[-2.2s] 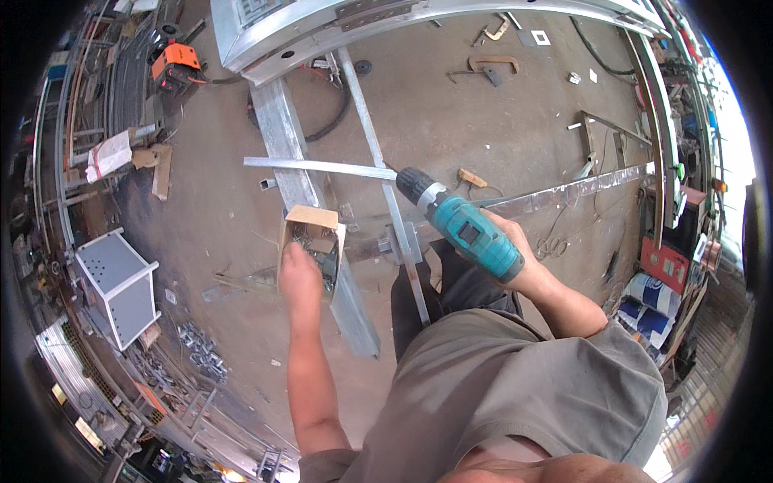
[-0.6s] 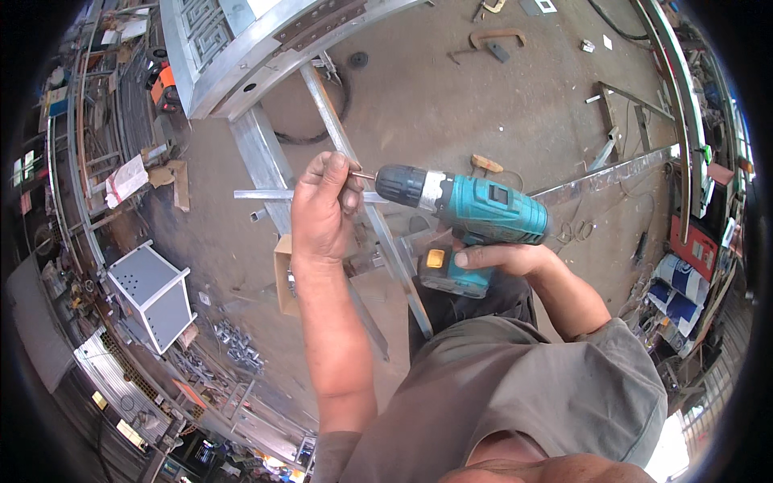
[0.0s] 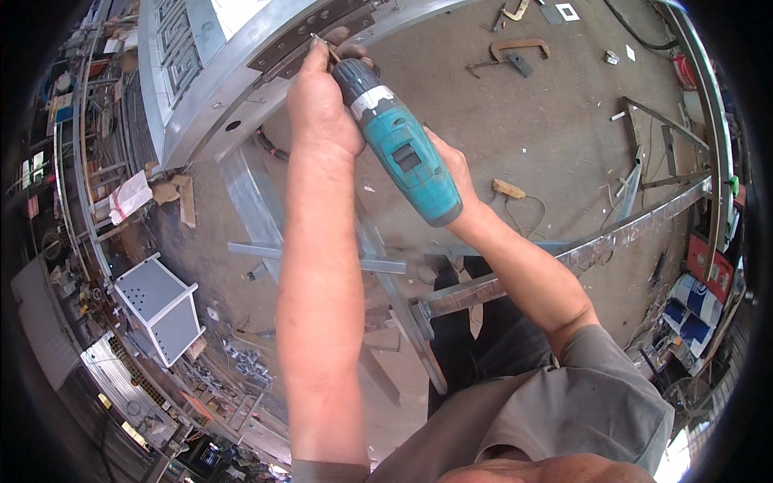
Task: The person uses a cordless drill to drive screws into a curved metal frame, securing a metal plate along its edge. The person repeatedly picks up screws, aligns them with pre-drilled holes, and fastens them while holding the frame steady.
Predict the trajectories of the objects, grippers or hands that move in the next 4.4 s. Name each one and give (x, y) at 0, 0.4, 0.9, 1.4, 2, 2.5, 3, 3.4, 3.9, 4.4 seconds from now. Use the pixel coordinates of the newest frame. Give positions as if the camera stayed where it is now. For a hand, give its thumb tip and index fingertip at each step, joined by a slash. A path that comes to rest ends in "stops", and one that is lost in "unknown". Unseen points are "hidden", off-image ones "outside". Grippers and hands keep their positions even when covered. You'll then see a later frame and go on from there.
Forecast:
teal cordless drill: (399, 147) (390, 142) (389, 142) (390, 143) (389, 144) (384, 145) (369, 155) (369, 159) (357, 161) (356, 162)
left hand: (316, 43)/(345, 37) (311, 38)/(339, 34) (307, 37)/(334, 36) (307, 37)/(335, 37) (306, 38)/(332, 38) (277, 57)/(248, 56) (268, 87)/(213, 47) stops
right hand: (391, 171)/(394, 127) (387, 159)/(387, 132) (374, 172)/(382, 124) (372, 172)/(381, 127) (372, 173)/(381, 127) (379, 164)/(382, 134) (367, 178)/(373, 141) (362, 185)/(369, 144) (352, 188)/(363, 153) (353, 186)/(364, 149)

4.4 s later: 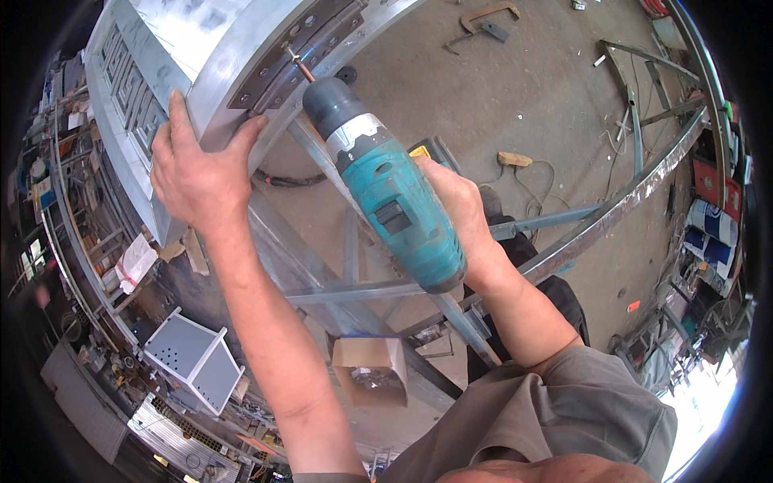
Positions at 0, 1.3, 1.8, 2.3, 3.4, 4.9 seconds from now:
teal cordless drill: (386, 188) (413, 178) (410, 176) (408, 175) (405, 156) (562, 328)
left hand: (257, 122)/(178, 92) (257, 124)/(177, 95) (258, 125)/(179, 94) (259, 124)/(179, 94) (259, 125)/(181, 95) (367, 363)/(362, 339)
right hand: (389, 215)/(391, 172) (428, 177)/(421, 150) (429, 175)/(422, 147) (432, 168)/(423, 141) (419, 161)/(415, 131) (551, 361)/(553, 328)

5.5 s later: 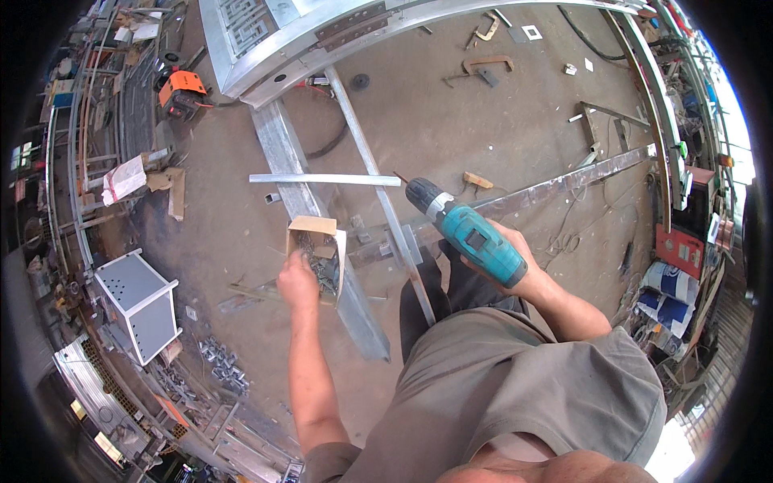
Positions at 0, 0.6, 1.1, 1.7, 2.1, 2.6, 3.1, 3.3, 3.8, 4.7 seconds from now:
teal cordless drill: (469, 233) (460, 234) (473, 221) (458, 148) (409, 90) (406, 94) stops
small silver screw: hidden (362, 181) (378, 164) (383, 74) (368, 20) (365, 21) stops
left hand: (302, 258)/(298, 252) (358, 183)/(360, 173) (369, 166)/(372, 158) (374, 69)/(381, 69) (365, 24)/(374, 24) (364, 25)/(371, 25) (362, 24)/(368, 26) (363, 24)/(369, 25) (364, 24)/(371, 25) (315, 41)/(282, 14)
right hand: (466, 258)/(464, 226) (455, 268)/(447, 236) (468, 257)/(460, 224) (443, 179)/(439, 154) (406, 104)/(407, 80) (398, 109)/(402, 85) stops

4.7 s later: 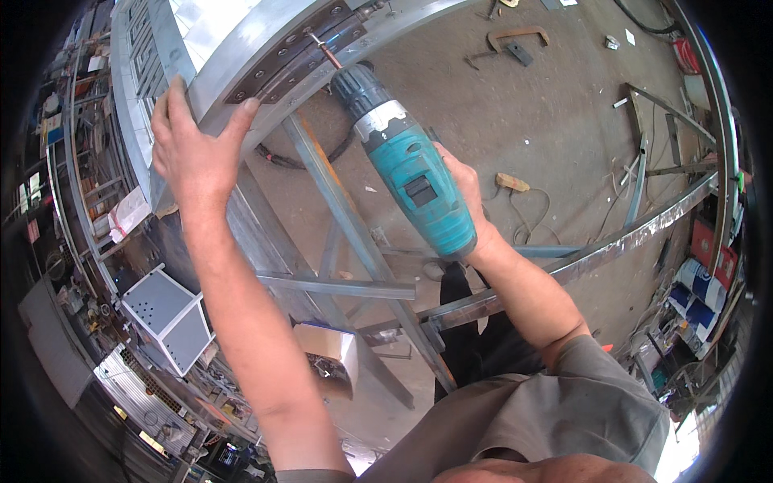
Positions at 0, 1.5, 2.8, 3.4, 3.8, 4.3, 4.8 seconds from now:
left hand: (244, 96)/(177, 72) (256, 108)/(190, 74) stops
right hand: (394, 194)/(400, 153) (416, 188)/(419, 157) (429, 176)/(430, 146) stops

